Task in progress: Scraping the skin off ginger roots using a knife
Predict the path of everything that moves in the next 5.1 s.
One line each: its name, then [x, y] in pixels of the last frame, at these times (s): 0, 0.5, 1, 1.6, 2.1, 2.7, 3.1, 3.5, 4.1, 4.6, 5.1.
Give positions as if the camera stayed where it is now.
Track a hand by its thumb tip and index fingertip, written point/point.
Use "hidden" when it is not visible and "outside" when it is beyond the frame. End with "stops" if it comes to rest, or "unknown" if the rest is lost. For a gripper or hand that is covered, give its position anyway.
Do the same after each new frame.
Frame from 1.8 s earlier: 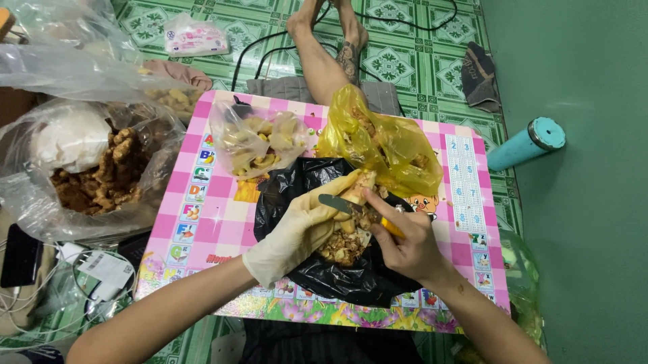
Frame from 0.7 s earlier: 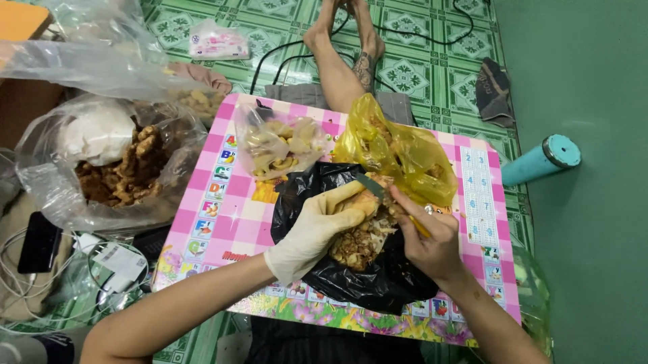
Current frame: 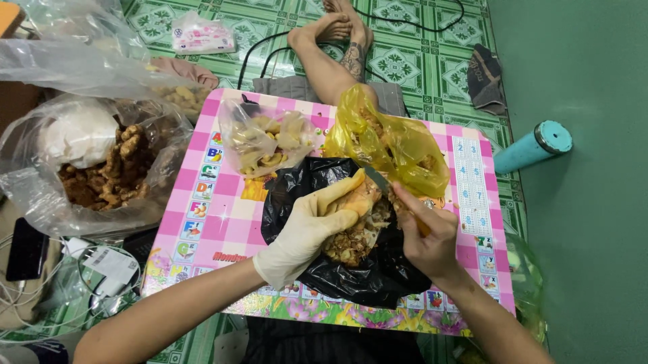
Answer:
yellow-handled knife: [398, 201] [376, 205] [378, 208] [376, 209] [379, 206] [401, 196] [387, 197] [379, 207] [380, 204] [389, 198] [387, 199]
right hand: [397, 209]/[392, 185] [390, 217]/[378, 194] [386, 218]/[384, 186] [388, 218]/[380, 187] [388, 217]/[384, 187] [404, 207]/[400, 180] [392, 208]/[389, 181] [384, 215]/[384, 183] [386, 211]/[386, 177] [391, 206]/[383, 181] [392, 207]/[378, 187]

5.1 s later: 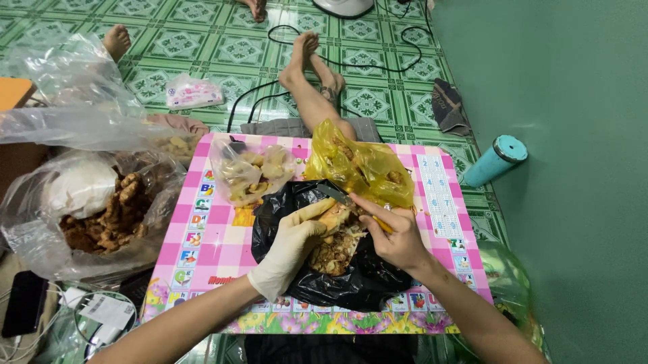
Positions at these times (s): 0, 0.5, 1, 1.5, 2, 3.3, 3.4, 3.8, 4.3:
yellow-handled knife: [358, 208] [358, 207] [358, 210] [366, 208] [356, 212] [362, 214] [363, 214] [367, 221] [370, 216]
ginger root piece: [334, 215] [334, 214] [334, 213] [335, 215] [328, 212] [329, 212] [329, 212] [334, 219] [322, 208]
left hand: [325, 229]/[334, 200] [324, 229]/[332, 202] [323, 231]/[333, 200] [332, 234]/[340, 197] [331, 231]/[332, 197] [336, 234]/[331, 200] [336, 233]/[331, 199] [338, 239]/[329, 206] [320, 218]/[331, 186]
right hand: [364, 215]/[349, 197] [364, 216]/[350, 197] [362, 217]/[353, 190] [371, 213]/[356, 197] [363, 220]/[350, 194] [366, 221]/[356, 196] [367, 221]/[355, 196] [372, 223]/[360, 200] [380, 213]/[363, 195]

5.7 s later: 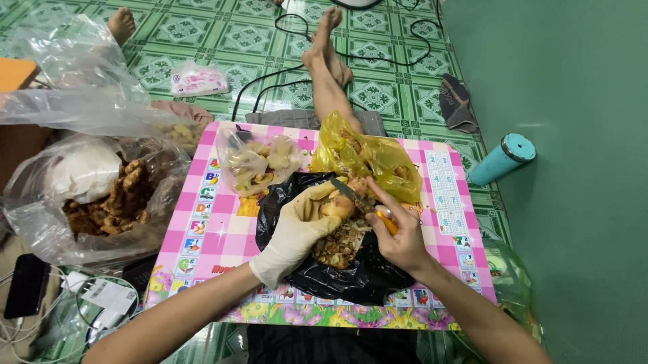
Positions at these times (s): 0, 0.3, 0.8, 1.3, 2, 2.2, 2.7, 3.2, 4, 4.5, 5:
right hand: [368, 212]/[367, 179] [377, 207]/[371, 178] [370, 212]/[364, 183] [361, 220]/[354, 190] [364, 218]/[350, 198] [367, 211]/[356, 193] [365, 215]/[356, 189] [364, 214]/[359, 188] [368, 212]/[364, 179] [373, 211]/[372, 178] [372, 211]/[363, 187]

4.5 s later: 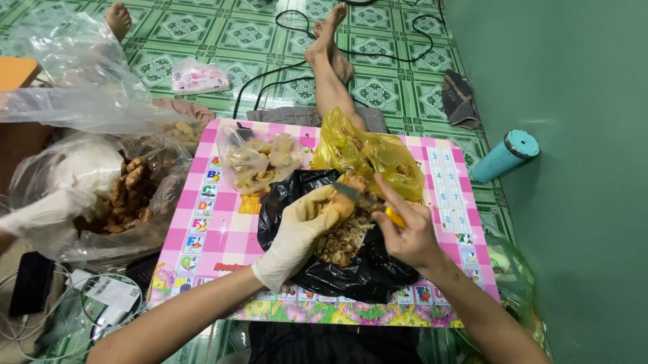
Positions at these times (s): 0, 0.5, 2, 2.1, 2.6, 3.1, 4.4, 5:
yellow-handled knife: [371, 204] [369, 203] [372, 194] [376, 189] [370, 199] [371, 198] [384, 197] [384, 200]
ginger root piece: [344, 198] [344, 201] [344, 200] [349, 202] [345, 200] [344, 199] [351, 195] [355, 206]
left hand: [342, 213]/[341, 188] [341, 210]/[339, 191] [340, 212]/[342, 185] [342, 212]/[347, 184] [342, 211]/[340, 183] [345, 212]/[343, 182] [347, 212]/[344, 177] [355, 226]/[346, 187]
right hand: [374, 210]/[373, 177] [372, 211]/[363, 186] [374, 204]/[365, 184] [381, 202]/[371, 182] [374, 206]/[367, 179] [375, 206]/[368, 179] [387, 205]/[376, 181] [384, 206]/[373, 184]

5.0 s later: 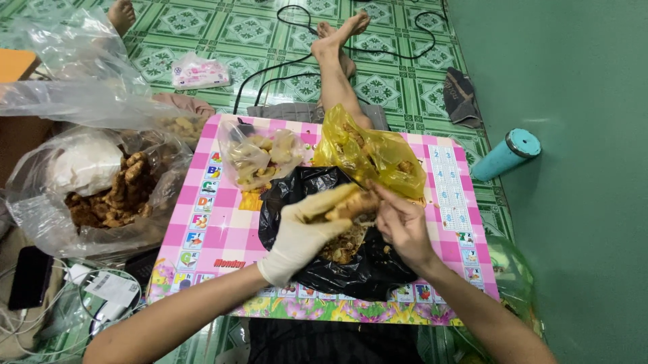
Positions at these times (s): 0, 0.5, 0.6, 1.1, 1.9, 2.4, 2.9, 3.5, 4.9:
yellow-handled knife: [383, 200] [398, 187] [389, 187] [378, 194] [364, 213] [373, 210] [369, 208] [363, 215] [367, 208]
ginger root piece: [353, 206] [341, 189] [341, 188] [344, 190] [350, 195] stops
left hand: [354, 227]/[344, 188] [343, 205]/[330, 170] [342, 205]/[330, 170] [337, 196]/[335, 168] [355, 222]/[349, 180] [357, 217]/[355, 178] [348, 218]/[345, 186] [354, 218]/[351, 179] [351, 216]/[349, 186]
right hand: [383, 206]/[372, 184] [404, 195]/[393, 162] [393, 203]/[385, 164] [383, 208]/[373, 177] [371, 222]/[360, 192] [376, 216]/[365, 185] [375, 214]/[359, 194] [370, 225]/[356, 197] [371, 216]/[360, 192]

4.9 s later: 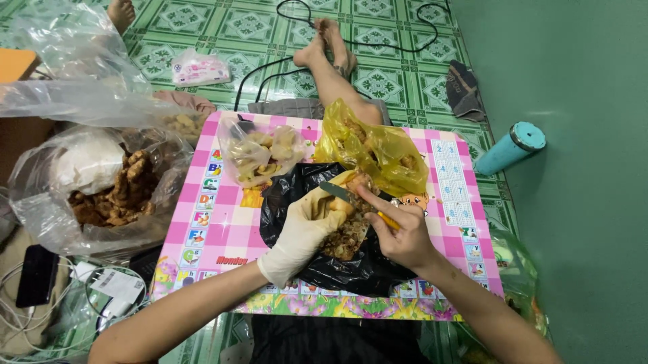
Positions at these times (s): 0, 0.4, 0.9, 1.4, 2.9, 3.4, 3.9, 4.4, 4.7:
yellow-handled knife: [364, 205] [378, 197] [364, 200] [367, 205] [368, 199] [368, 201] [365, 209] [362, 213] [362, 215]
left hand: [348, 214]/[346, 182] [352, 216]/[349, 179] [345, 202]/[342, 169] [344, 212]/[343, 172] [346, 217]/[341, 178] [348, 217]/[342, 176] [336, 201]/[342, 173] [339, 194]/[346, 171] [342, 200]/[347, 176]
right hand: [368, 213]/[357, 189] [382, 206]/[371, 185] [367, 209]/[365, 175] [370, 212]/[360, 182] [371, 209]/[367, 180] [371, 208]/[369, 177] [369, 216]/[366, 183] [367, 222]/[355, 192] [367, 224]/[353, 195]

